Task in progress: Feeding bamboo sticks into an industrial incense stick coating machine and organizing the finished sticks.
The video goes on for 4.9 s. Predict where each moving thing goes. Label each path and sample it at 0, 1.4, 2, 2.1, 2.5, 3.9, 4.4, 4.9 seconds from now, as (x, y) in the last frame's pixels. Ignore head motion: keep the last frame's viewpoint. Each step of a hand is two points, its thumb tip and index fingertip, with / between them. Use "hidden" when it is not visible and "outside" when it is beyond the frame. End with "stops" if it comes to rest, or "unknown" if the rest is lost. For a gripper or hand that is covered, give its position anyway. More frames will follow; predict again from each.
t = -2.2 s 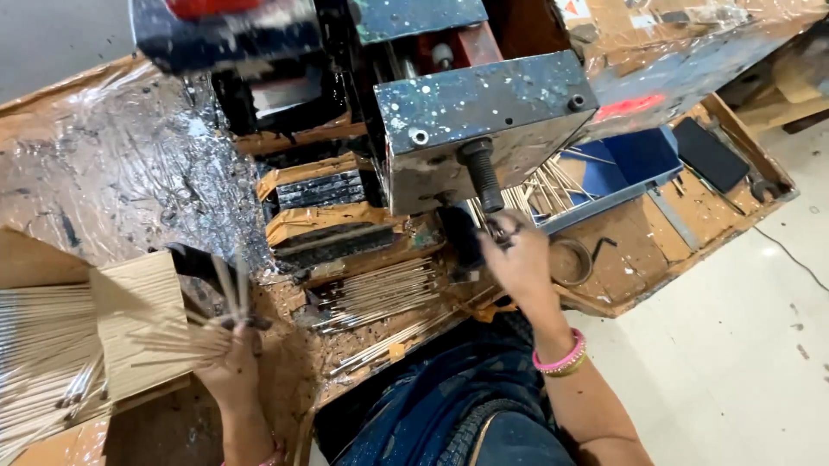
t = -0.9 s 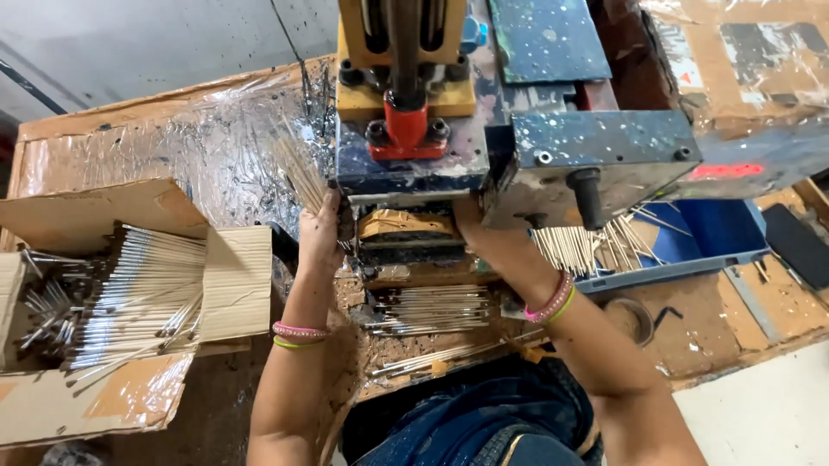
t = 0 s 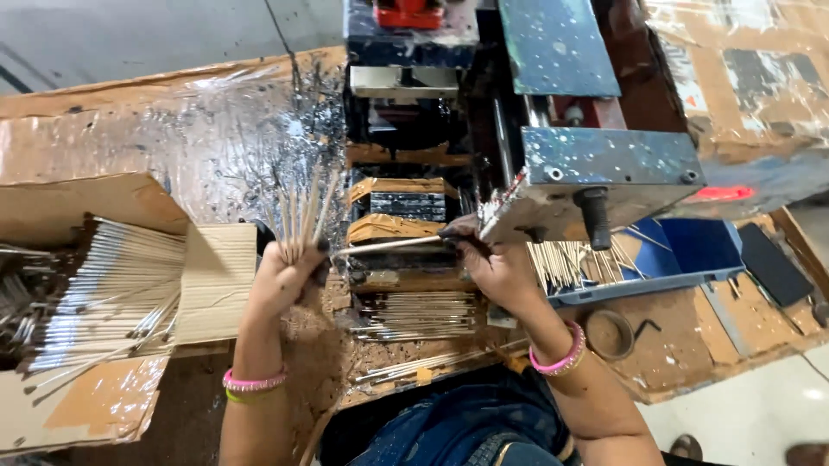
small bundle of wooden sticks: (302, 217) (275, 290) (279, 166) (285, 164) (286, 162) (275, 157) (282, 164) (233, 283)
left hand: (320, 250)/(321, 268) (307, 302)/(311, 301) (318, 188)/(317, 208) (324, 182)/(319, 198) (317, 178)/(323, 188) (311, 183)/(316, 203) (322, 184)/(326, 195) (275, 293)/(283, 283)
right hand: (456, 243)/(454, 227) (523, 278)/(530, 258) (442, 210)/(423, 186) (454, 212)/(430, 181) (454, 210)/(447, 199) (445, 199)/(424, 177) (458, 210)/(447, 181) (549, 255)/(559, 242)

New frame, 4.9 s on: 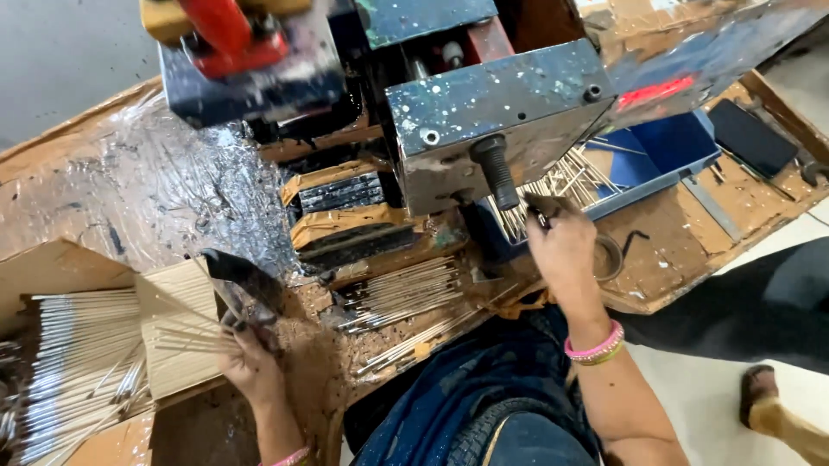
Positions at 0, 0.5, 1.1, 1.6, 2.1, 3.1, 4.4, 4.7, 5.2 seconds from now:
small bundle of wooden sticks: (201, 324) (256, 265) hidden hidden (295, 245) hidden (240, 166) (244, 162) (228, 264)
thin wooden stick: hidden hidden hidden hidden hidden hidden (339, 177) (355, 187) (385, 205)
left hand: (247, 321)/(255, 308) (292, 281)/(297, 299) (259, 185)/(259, 193) unknown
right hand: (517, 216)/(523, 201) (413, 235)/(399, 226) (376, 245)/(363, 218) (454, 194)/(451, 185) (390, 219)/(385, 196) (424, 183)/(410, 162) (419, 185)/(389, 164) (424, 194)/(411, 178) (444, 212)/(443, 199)

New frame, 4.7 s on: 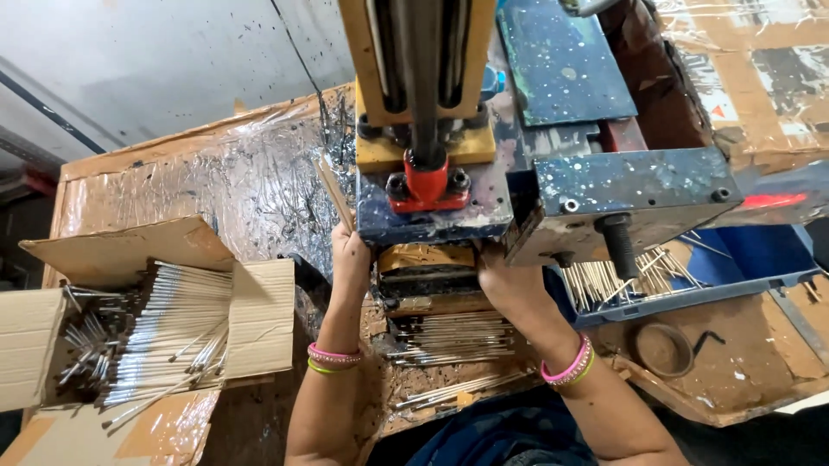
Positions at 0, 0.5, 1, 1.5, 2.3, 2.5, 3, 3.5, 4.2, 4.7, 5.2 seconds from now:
small bundle of wooden sticks: (335, 194) (300, 279) (404, 316) (319, 196) (316, 237) (285, 299) (352, 261) (323, 194) (310, 276) (393, 294) (319, 193)
thin wooden stick: (427, 235) (451, 256) hidden hidden hidden hidden hidden hidden hidden hidden hidden
thin wooden stick: hidden hidden (450, 308) (406, 209) (425, 240) hidden hidden hidden hidden hidden hidden
left hand: (362, 224)/(369, 218) (320, 276)/(329, 260) (409, 335)/(404, 345) (352, 209)/(355, 225) (331, 260)/(346, 256) (307, 314)/(311, 302) (362, 289)/(364, 307) (351, 216)/(352, 230) (324, 285)/(327, 268) (388, 320)/(394, 329) (356, 217)/(354, 228)
right hand: (489, 253)/(480, 237) (505, 274)/(505, 262) (491, 291)/(485, 282) (474, 227)/(453, 201) (492, 261)/(494, 250) (579, 274)/(586, 264) (466, 270)/(457, 258) (463, 243)/(465, 229) (541, 267)/(544, 266) (486, 291)/(477, 283) (465, 240)/(459, 220)

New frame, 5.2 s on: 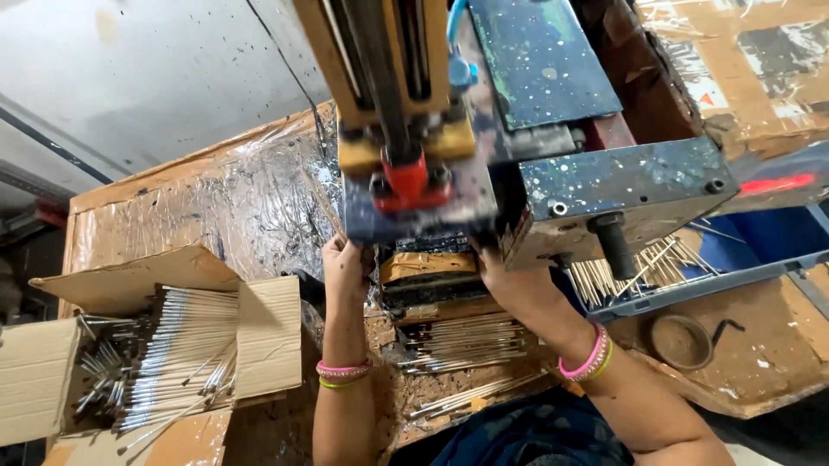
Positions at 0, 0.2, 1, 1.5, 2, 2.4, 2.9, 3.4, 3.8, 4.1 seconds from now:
small bundle of wooden sticks: (324, 207) (331, 207) (338, 303) hidden hidden hidden hidden hidden hidden hidden
thin wooden stick: hidden hidden hidden hidden hidden hidden (472, 310) (407, 229) hidden hidden
left hand: (364, 229)/(362, 240) (371, 230)/(368, 240) (356, 321)/(366, 320) (350, 268)/(358, 291) (365, 223)/(372, 232) (359, 228)/(366, 242) (419, 329)/(427, 323) (354, 232)/(359, 249) (367, 226)/(372, 228) (357, 225)/(367, 234)
right hand: (477, 249)/(470, 229) (478, 256)/(485, 239) (609, 287)/(635, 263) (467, 285)/(452, 268) (488, 254)/(490, 235) (501, 246)/(484, 224) (497, 340)/(493, 333) (475, 232)/(465, 208) (494, 258)/(487, 241) (495, 246)/(483, 218)

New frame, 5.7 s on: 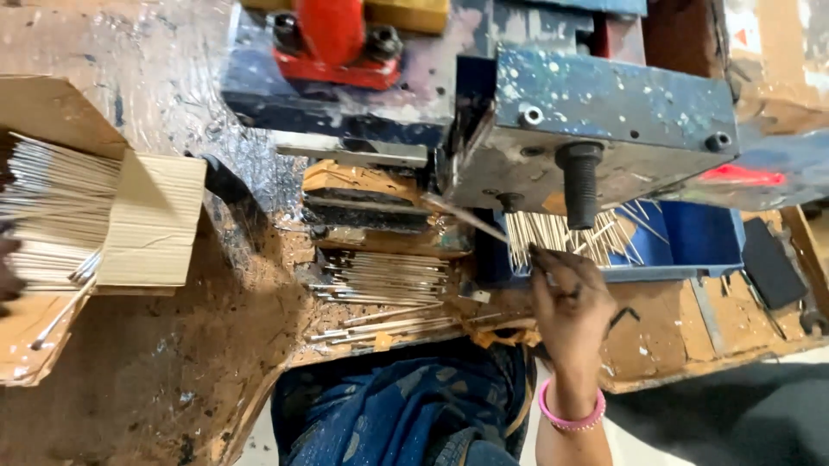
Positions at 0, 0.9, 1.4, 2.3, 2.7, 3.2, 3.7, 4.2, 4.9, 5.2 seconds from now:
large bundle of wooden sticks: hidden (290, 230) (231, 165) (206, 185) (247, 79) (243, 85) (240, 71) (161, 235) (238, 76) (255, 87)
thin wooden stick: hidden (397, 238) (363, 198) (352, 204) (372, 139) (378, 137) hidden hidden hidden hidden
right hand: (535, 269)/(540, 253) (445, 232)/(434, 223) (432, 215)/(407, 186) (421, 223)/(408, 206) (443, 171)/(424, 145) (449, 171)/(442, 147) (450, 165)/(456, 162) (524, 251)/(535, 247) (421, 180)/(423, 151) (451, 201)/(451, 193)

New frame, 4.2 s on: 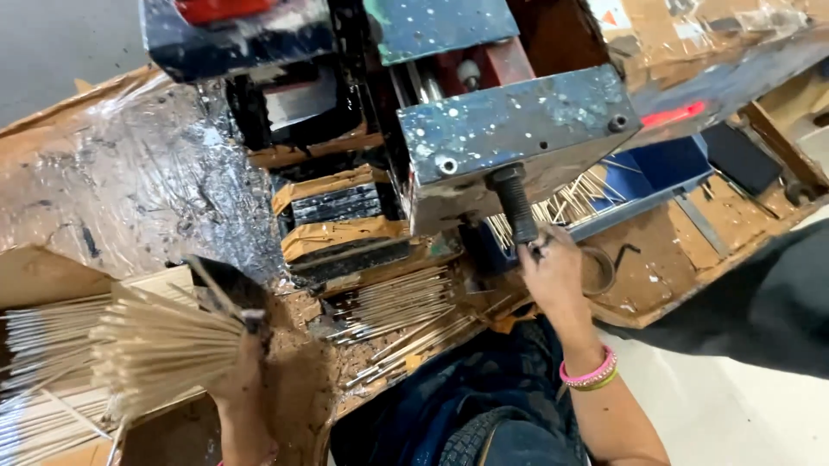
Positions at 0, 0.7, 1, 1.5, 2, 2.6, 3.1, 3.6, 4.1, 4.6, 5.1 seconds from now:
large bundle of wooden sticks: (168, 347) (188, 179) (208, 180) (202, 194) (363, 283) (203, 175) (203, 185) (225, 220) (184, 180) (195, 172) (136, 285)
thin wooden stick: hidden hidden hidden hidden (409, 277) (331, 195) (335, 196) (337, 197) (330, 193) (322, 217) (313, 242)
left hand: (245, 328)/(240, 320) (262, 214)/(250, 200) (278, 214)/(262, 202) (268, 221)/(255, 213) (354, 320)/(358, 308) (274, 212)/(262, 199) (280, 208)/(267, 202) (280, 213)/(272, 207) (268, 205)/(256, 202) (270, 204)/(262, 197) (229, 282)/(224, 273)
right hand: (510, 244)/(519, 237) (390, 213)/(382, 188) (425, 222)/(422, 215) (420, 211)/(415, 193) (460, 273)/(452, 249) (408, 207)/(385, 185) (424, 204)/(427, 212) (405, 198)/(383, 180) (406, 195)/(381, 179) (427, 214)/(412, 192) (404, 248)/(393, 226)

